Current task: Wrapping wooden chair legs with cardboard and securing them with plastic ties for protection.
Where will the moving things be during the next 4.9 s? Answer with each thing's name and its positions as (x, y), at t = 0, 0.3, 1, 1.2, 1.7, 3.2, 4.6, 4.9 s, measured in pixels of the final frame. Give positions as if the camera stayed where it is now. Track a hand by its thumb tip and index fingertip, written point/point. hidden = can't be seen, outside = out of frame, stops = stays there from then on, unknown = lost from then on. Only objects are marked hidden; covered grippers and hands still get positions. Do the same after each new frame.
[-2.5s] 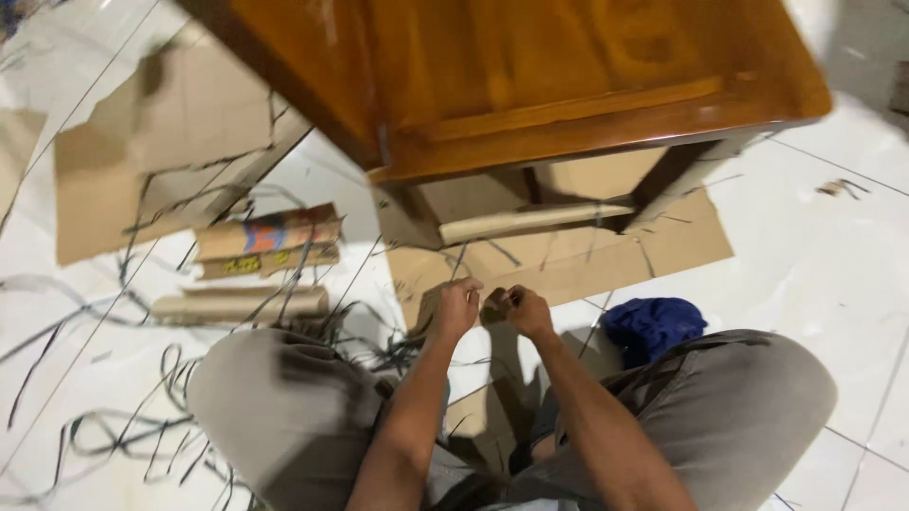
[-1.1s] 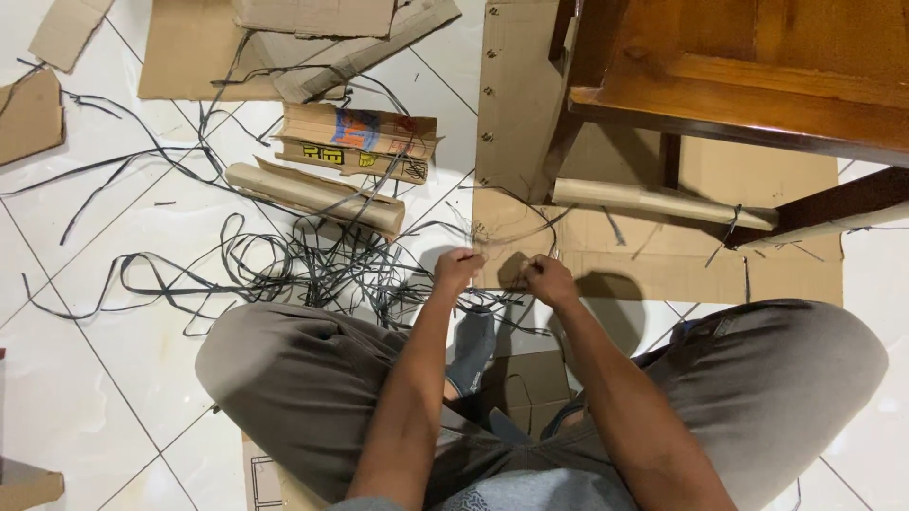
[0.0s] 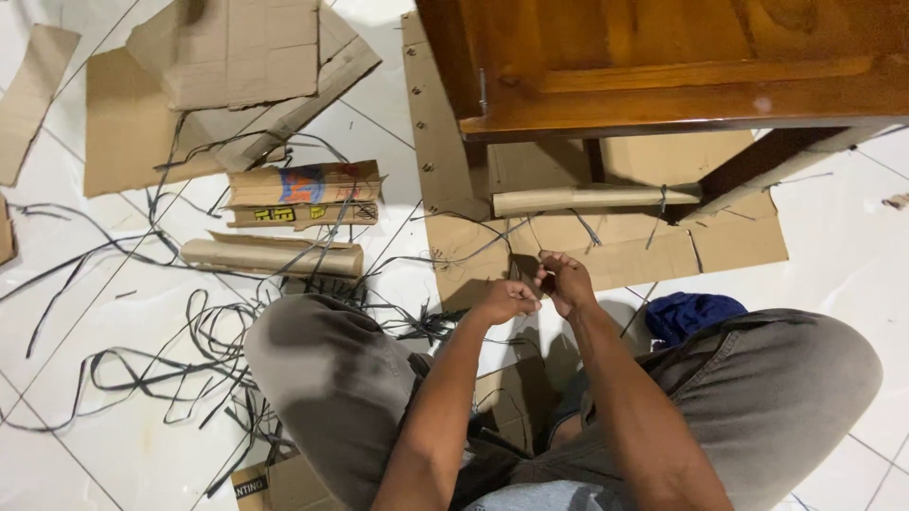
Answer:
black plastic tie strip: (511, 244) (555, 238) (576, 238) (576, 238) (582, 236) (591, 214) stops
left hand: (536, 307)/(535, 303) (548, 306)/(551, 302) (570, 212)/(568, 216) (579, 209)/(566, 221) (585, 198)/(575, 206) (599, 206)/(599, 205) (587, 215)/(591, 210) (589, 213)/(594, 209)
right hand: (543, 257)/(542, 255) (571, 254)/(572, 253) (590, 236)/(589, 235) (589, 229)/(588, 224) (589, 226)/(601, 222) (590, 223)/(590, 219) (600, 218)/(601, 218) (599, 217)/(607, 221)

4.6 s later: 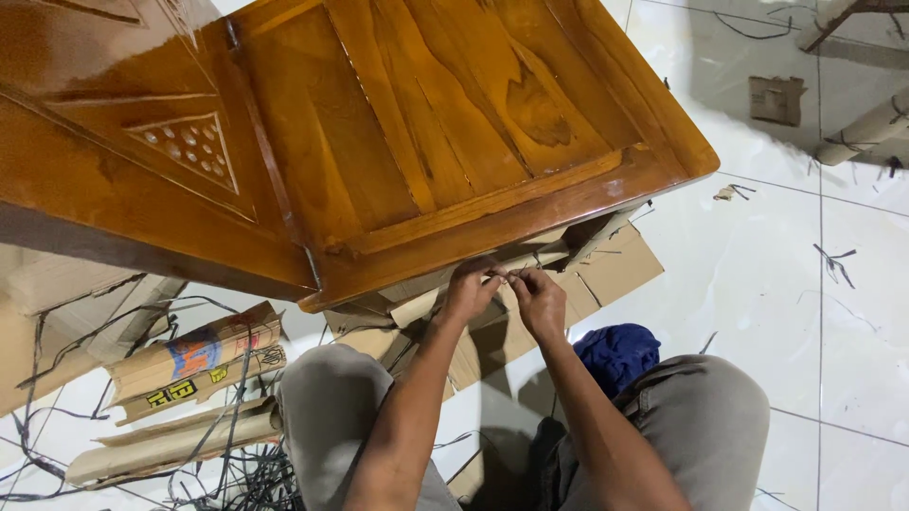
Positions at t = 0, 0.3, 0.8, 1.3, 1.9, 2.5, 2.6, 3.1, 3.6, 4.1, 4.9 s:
left hand: (499, 279)/(502, 273) (501, 279)/(504, 273) (503, 279)/(504, 272) (506, 277)/(507, 271) (505, 278)/(510, 273) (488, 272)/(493, 267) (487, 269)/(490, 269) (491, 266)/(493, 268) (490, 267)/(494, 264) (489, 267)/(495, 260) (515, 264)/(493, 271)

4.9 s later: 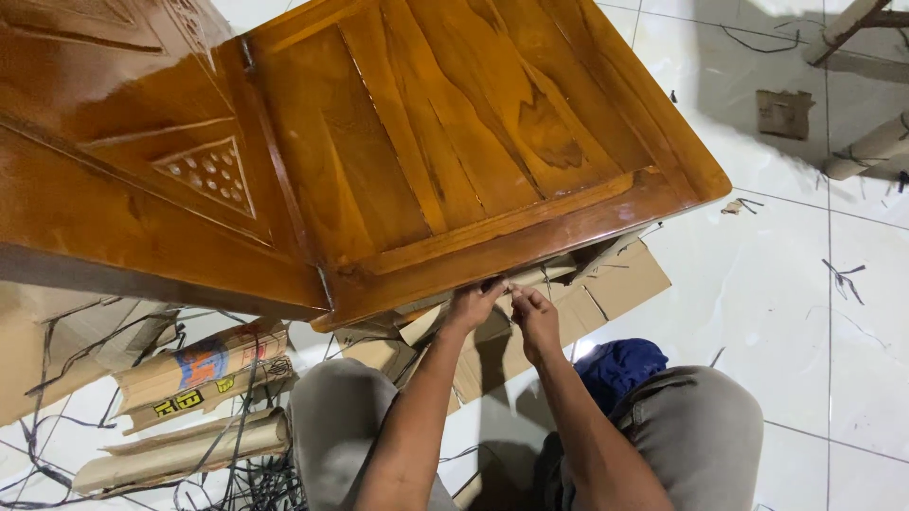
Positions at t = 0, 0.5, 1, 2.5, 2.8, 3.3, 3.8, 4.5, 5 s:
left hand: (515, 276)/(493, 282) (505, 285)/(497, 297) (507, 292)/(496, 290) (504, 296)/(492, 296) (503, 298)/(495, 294) (501, 299)/(491, 296) (504, 293)/(493, 294) stops

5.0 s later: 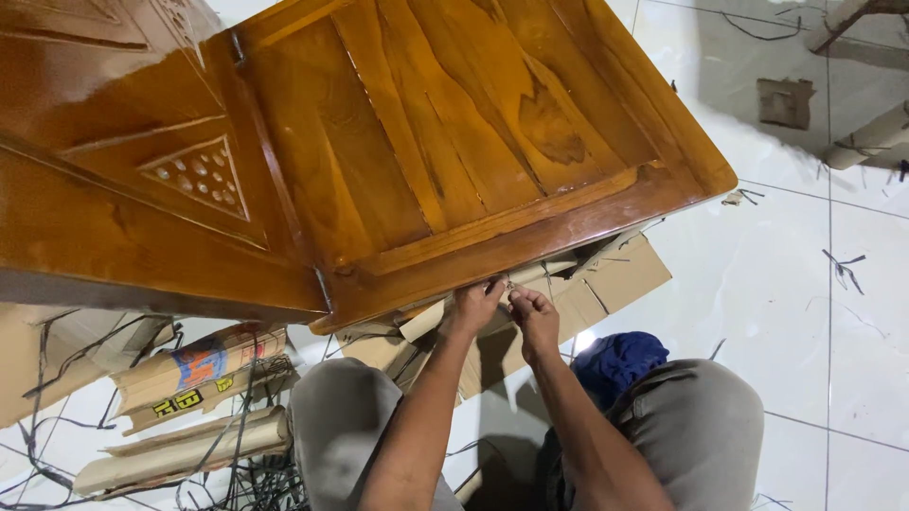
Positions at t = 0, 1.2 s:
right hand: (513, 295)/(517, 291) (510, 320)/(510, 326)

